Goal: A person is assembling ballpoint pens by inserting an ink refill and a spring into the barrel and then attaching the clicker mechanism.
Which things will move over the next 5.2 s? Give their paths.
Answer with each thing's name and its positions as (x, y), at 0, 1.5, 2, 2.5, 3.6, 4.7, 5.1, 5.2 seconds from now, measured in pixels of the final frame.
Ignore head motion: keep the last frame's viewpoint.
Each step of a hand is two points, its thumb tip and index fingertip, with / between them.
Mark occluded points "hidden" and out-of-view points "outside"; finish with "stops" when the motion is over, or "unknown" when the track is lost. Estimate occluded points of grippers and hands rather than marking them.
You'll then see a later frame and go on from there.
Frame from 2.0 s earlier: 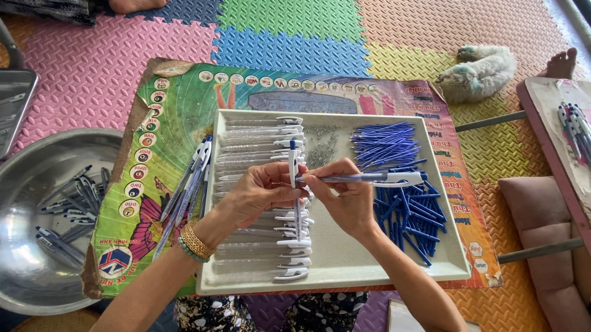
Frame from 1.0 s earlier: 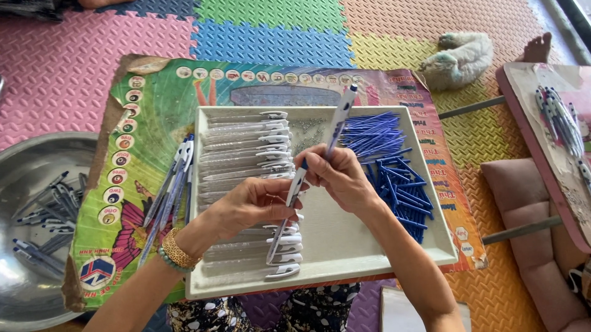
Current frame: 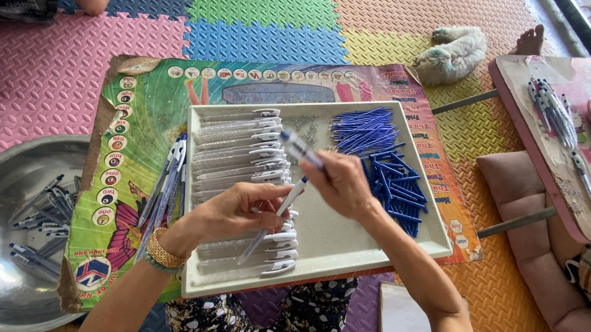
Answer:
white and blue ballpoint pen: (305, 153) (405, 95) (391, 99) (415, 105) (425, 102) (367, 141) (342, 155) (343, 160)
white and blue ballpoint pen: (274, 219) (258, 199) (292, 159) (246, 203) hidden hidden hidden hidden
white and blue ballpoint pen: hidden hidden hidden hidden hidden (192, 165) (267, 181) (270, 180)
left hand: (277, 226)/(297, 191) (269, 198)/(282, 177) (306, 158)/(315, 146) (249, 214)/(263, 203) (185, 172)/(175, 151) (200, 170)/(202, 147) (274, 187)/(277, 164) (278, 186)/(282, 163)
right hand: (306, 164)/(323, 179) (390, 112)/(382, 118) (381, 116)/(373, 122) (405, 113)/(399, 129) (411, 114)/(397, 129) (327, 150)/(322, 149) (295, 164)/(301, 157) (292, 164)/(299, 158)

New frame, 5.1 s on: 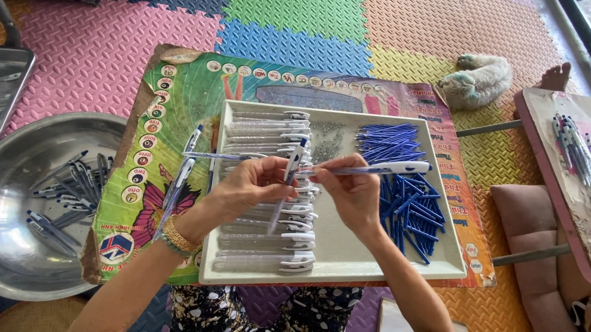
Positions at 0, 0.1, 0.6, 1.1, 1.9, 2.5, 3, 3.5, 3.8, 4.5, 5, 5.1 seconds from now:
white and blue ballpoint pen: (366, 170) (367, 174) (363, 179) (343, 228) (359, 125) (455, 143) (401, 164) (440, 125) (425, 132) (423, 130) (447, 118) (444, 118)
white and blue ballpoint pen: (287, 185) (290, 185) (293, 186) (293, 186) (301, 204) (291, 229) (289, 230) (283, 197) (289, 155) (268, 215) hidden hidden
thin blue ink refill: hidden hidden hidden hidden hidden (335, 182) (335, 185) (382, 153) (380, 154) (369, 159) hidden hidden
left hand: (293, 192)/(298, 170) (297, 192)/(303, 170) (302, 193)/(304, 173) (302, 190)/(301, 173) (306, 215)/(319, 191) (300, 231)/(322, 193) (302, 230)/(324, 194) (300, 198)/(312, 181) (300, 160)/(308, 162) (285, 232)/(291, 216) (333, 173)/(337, 172) (326, 170)/(330, 171)
right hand: (318, 172)/(324, 166) (315, 172)/(322, 167) (308, 176)/(316, 171) (300, 188)/(308, 187) (345, 147)/(336, 161) (438, 157)/(432, 167) (381, 173)/(371, 165) (418, 130)/(406, 137) (407, 136)/(395, 141) (400, 138)/(388, 145) (424, 128)/(413, 136) (428, 128)/(418, 135)

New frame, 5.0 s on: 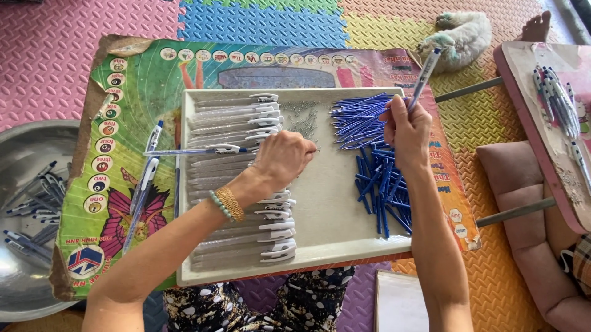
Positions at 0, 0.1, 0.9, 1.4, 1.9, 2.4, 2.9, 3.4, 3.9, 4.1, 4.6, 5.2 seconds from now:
white and blue ballpoint pen: (419, 87) (417, 87) (382, 153) (380, 118) (341, 130) (323, 148) (320, 164) (339, 130) (352, 90) (419, 82) (412, 143) (413, 90)
white and blue ballpoint pen: (196, 151) (196, 151) (192, 147) (192, 149) (221, 158) (252, 168) (253, 172) (259, 183) (259, 217) (254, 220) (255, 223) (251, 204)
thin blue ink refill: hidden hidden hidden hidden hidden hidden hidden hidden (290, 172) (293, 167) (297, 171) (362, 132)
blue clicker plunger: hidden hidden hidden hidden hidden (256, 120) (257, 122) (281, 136) (318, 135) (374, 114) hidden hidden
left hand: (309, 157)/(314, 156) (303, 155)/(307, 156) (197, 154)/(203, 143) (195, 155)/(196, 145) (225, 160)/(231, 139) (260, 169)/(268, 146) (265, 172)/(267, 151) (269, 186)/(281, 165) (269, 214)/(288, 165) (265, 218)/(289, 171) (265, 217)/(291, 174) (266, 200)/(283, 174)
right hand: (397, 100)/(387, 110) (402, 99)/(392, 108) (375, 152)/(377, 154) (357, 119)/(337, 136) (294, 138)/(295, 136) (272, 152)/(281, 147) (267, 163)/(275, 161) (307, 130)/(294, 130) (337, 107)/(328, 122) (399, 95)/(385, 103) (385, 149)/(384, 143) (391, 96)/(380, 108)

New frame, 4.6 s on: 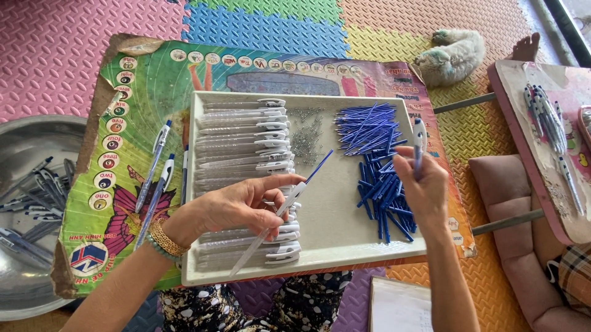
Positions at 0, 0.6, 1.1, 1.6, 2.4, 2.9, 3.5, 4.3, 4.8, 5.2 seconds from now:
white and blue ballpoint pen: (418, 155) (422, 105) (420, 108) (394, 125) (403, 149) (329, 141) (323, 135) (301, 149) (322, 147) (342, 143)
white and blue ballpoint pen: (268, 229) (263, 209) (260, 145) (275, 140) (267, 130) (269, 142) (240, 152) hidden hidden hidden
white and blue ballpoint pen: (153, 166) (153, 166) (153, 166) (153, 166) (153, 166) (153, 166) (153, 166) (158, 168) (142, 149) (210, 141)
thin blue ink refill: (309, 178) (370, 142) hidden hidden hidden hidden hidden hidden hidden hidden
left hand: (277, 223)/(302, 181) (277, 206)/(293, 181) (266, 150)/(276, 154) (286, 145)/(294, 150) (280, 135)/(284, 140) (280, 144)/(290, 146) (250, 161)/(256, 153) (168, 159)/(161, 140) (152, 145)/(147, 137) (217, 145)/(226, 123)
right hand: (393, 160)/(391, 154) (400, 109)/(389, 120) (402, 111)/(391, 119) (386, 134)/(394, 128) (401, 159)/(404, 158) (319, 157)/(320, 139) (317, 147)/(321, 131) (289, 161)/(284, 149) (310, 148)/(304, 169) (314, 140)/(306, 145)

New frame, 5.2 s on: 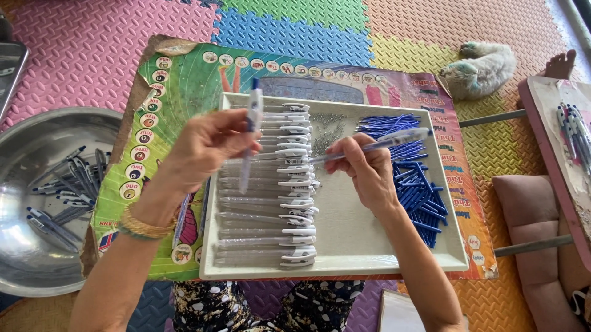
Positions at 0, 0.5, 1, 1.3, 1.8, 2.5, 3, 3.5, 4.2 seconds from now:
white and blue ballpoint pen: (371, 148) (370, 156) (371, 164) (375, 164) (368, 175) (360, 133) (465, 109) (437, 160) (408, 113)
white and blue ballpoint pen: (250, 136) (292, 176) (295, 179) (295, 180) (294, 182) (299, 204) (296, 216) (296, 219) (288, 210)
thin blue ink refill: hidden hidden hidden hidden hidden hidden (339, 168) (335, 176) (357, 155)
blue clicker plunger: hidden (302, 125) (307, 133) (308, 133) (304, 135) (378, 131) (427, 128) hidden hidden
left hand: (251, 141)/(260, 121) (293, 177)/(307, 158) (297, 183)/(312, 160) (298, 184)/(314, 161) (300, 184)/(308, 162) (305, 205)/(321, 185) (303, 215)/(321, 198) (305, 215)/(320, 203) (301, 207)/(317, 190)
right hand: (344, 142)/(335, 147) (327, 155)/(334, 152) (321, 162)/(329, 159) (328, 161)/(336, 160) (316, 169)/(327, 168) (330, 151)/(323, 155) (445, 116)/(434, 126) (417, 165)/(423, 164) (392, 119)/(377, 133)

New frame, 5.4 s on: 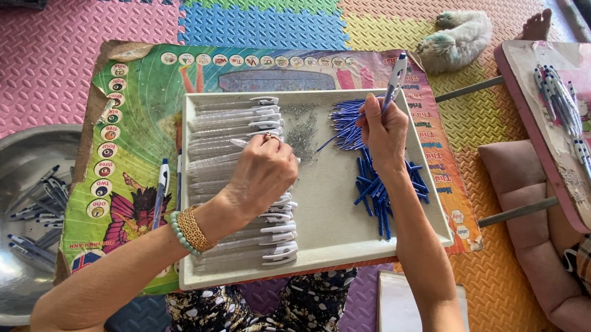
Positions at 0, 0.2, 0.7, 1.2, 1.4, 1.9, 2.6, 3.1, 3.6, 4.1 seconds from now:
white and blue ballpoint pen: (391, 92) (392, 91) (390, 90) (417, 91) (410, 99) (396, 103) (396, 114) (335, 152) (336, 163) (335, 165)
white and blue ballpoint pen: (265, 151) (264, 147) (230, 99) (231, 105) (231, 106) (231, 106) hidden hidden hidden hidden
white and blue ballpoint pen: (159, 203) (159, 203) (159, 203) (159, 203) (159, 203) (151, 216) (161, 199) (255, 190) stops
left hand: (280, 161)/(284, 163) (269, 162)/(281, 158) (236, 104)/(248, 95) (252, 111)/(256, 100) (226, 114)/(226, 95) (168, 197)/(156, 161) (171, 193)/(175, 165) (266, 185)/(273, 165) (270, 191)/(277, 168) (273, 194)/(280, 168)
right hand: (372, 98)/(360, 113) (372, 99)/(360, 113) (372, 97)/(361, 110) (403, 95)/(396, 106) (396, 103)/(393, 113) (385, 107)/(391, 109) (390, 110)/(360, 126) (290, 166)/(294, 159) (287, 169)/(296, 166) (284, 171)/(292, 168)

